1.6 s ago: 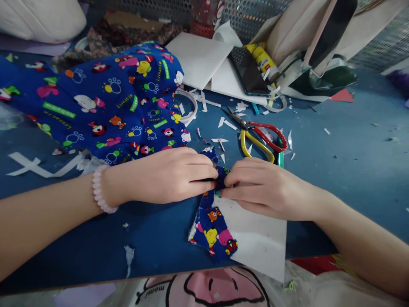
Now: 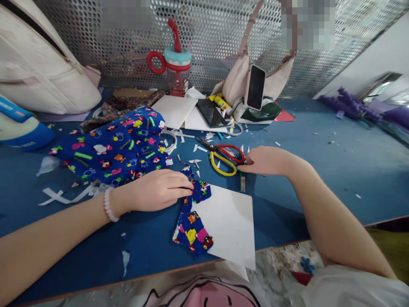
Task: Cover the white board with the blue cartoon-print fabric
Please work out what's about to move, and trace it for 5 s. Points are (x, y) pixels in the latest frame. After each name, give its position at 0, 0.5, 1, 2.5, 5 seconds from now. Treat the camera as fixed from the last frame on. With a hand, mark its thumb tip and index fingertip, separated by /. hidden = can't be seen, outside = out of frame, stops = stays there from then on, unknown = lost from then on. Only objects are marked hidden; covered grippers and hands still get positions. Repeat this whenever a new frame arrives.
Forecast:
green utility knife: (242, 177) (265, 162) (270, 144) (209, 180) (225, 161)
left hand: (181, 194)/(190, 194) (181, 194)/(191, 194) (182, 195)/(191, 195) (184, 202)/(193, 206) (187, 202)/(193, 201)
right hand: (240, 166)/(257, 171) (256, 160)/(261, 158) (282, 144)/(271, 145) (210, 187)/(211, 184) unknown

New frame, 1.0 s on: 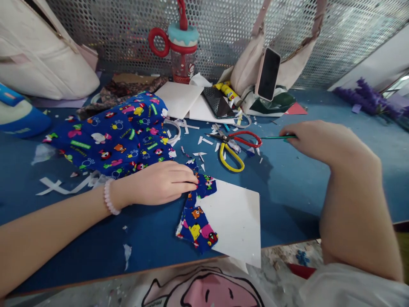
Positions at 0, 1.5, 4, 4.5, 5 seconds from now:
green utility knife: (281, 137) (215, 174) (233, 154) stops
left hand: (185, 189)/(195, 189) (188, 197)/(197, 200) (191, 196)/(197, 196) stops
right hand: (294, 138)/(281, 139) (215, 182)/(216, 178) unknown

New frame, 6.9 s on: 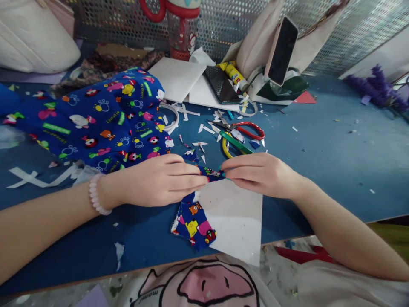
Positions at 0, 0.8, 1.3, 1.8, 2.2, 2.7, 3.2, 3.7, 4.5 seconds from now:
small blue cartoon-print fabric piece: (208, 175) (207, 179) (207, 180) (202, 181) (200, 183) (198, 184) (192, 186) (192, 184) (190, 188)
left hand: (192, 191)/(202, 190) (191, 198)/(200, 196) (189, 200)/(200, 198) (186, 183)/(196, 182) (187, 184)/(195, 181) (192, 179)/(195, 175) (193, 177)/(197, 173) (193, 180)/(195, 176) (189, 179)/(196, 178)
right hand: (232, 179)/(226, 180) (230, 183)/(224, 184) (228, 183)/(225, 184) (227, 184)/(224, 186) (226, 186)/(222, 187) (222, 188)/(220, 189) (207, 190)/(208, 191) (206, 192)/(208, 196) (205, 197)/(208, 201)

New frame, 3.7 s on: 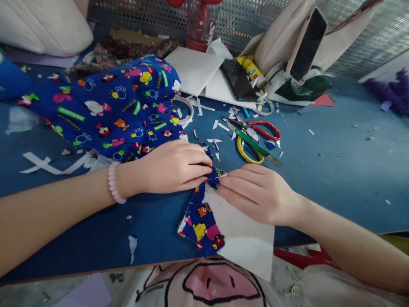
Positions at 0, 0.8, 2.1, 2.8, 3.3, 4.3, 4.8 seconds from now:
small blue cartoon-print fabric piece: (207, 182) (204, 185) (210, 188) (212, 188) stops
left hand: (209, 177)/(208, 173) (205, 176)/(209, 175) (203, 186)/(206, 188) stops
right hand: (224, 191)/(223, 195) (222, 195)/(222, 200) (229, 178)/(228, 179) (239, 162)/(228, 163) (237, 166)/(226, 165) (228, 176)/(228, 181) (230, 177)/(230, 180)

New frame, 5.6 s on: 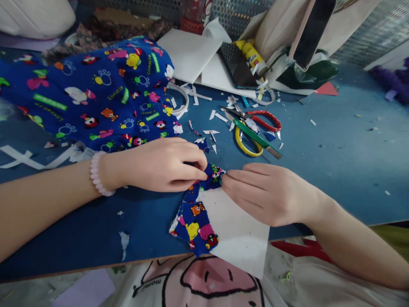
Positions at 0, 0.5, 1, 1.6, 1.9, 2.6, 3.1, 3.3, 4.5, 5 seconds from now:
small blue cartoon-print fabric piece: (207, 182) (207, 183) (208, 183) (209, 183) (209, 184) (209, 184) (197, 193) (196, 193) (201, 190) (204, 189)
left hand: (200, 177)/(202, 181) (201, 178)/(199, 181) (203, 179)/(198, 182) (195, 184)/(199, 191) (192, 187)/(199, 195) (197, 187)/(200, 190) (197, 183)/(198, 189) (192, 203)/(203, 191) (195, 198)/(198, 187) unknown
right hand: (232, 193)/(227, 195) (232, 192)/(229, 198) (233, 194)/(231, 200) (225, 176)/(223, 179) (226, 174)/(223, 181) (226, 172)/(223, 177) (212, 195)/(211, 197) (211, 193)/(211, 196) (218, 180)/(215, 185) (223, 179)/(220, 187)

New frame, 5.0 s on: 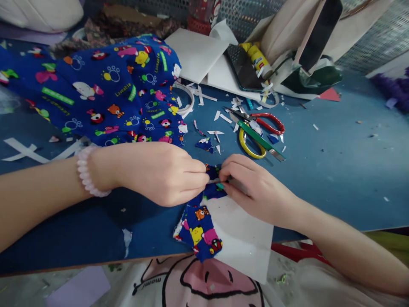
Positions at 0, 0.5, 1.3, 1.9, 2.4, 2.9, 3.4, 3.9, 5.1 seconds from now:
right hand: (227, 179)/(224, 188) (227, 176)/(227, 184) (225, 176)/(222, 184) (225, 178)/(214, 182) (225, 178)/(213, 182) (226, 178)/(214, 183) (226, 178)/(213, 183) (223, 185)/(216, 186) (214, 192)/(213, 196)

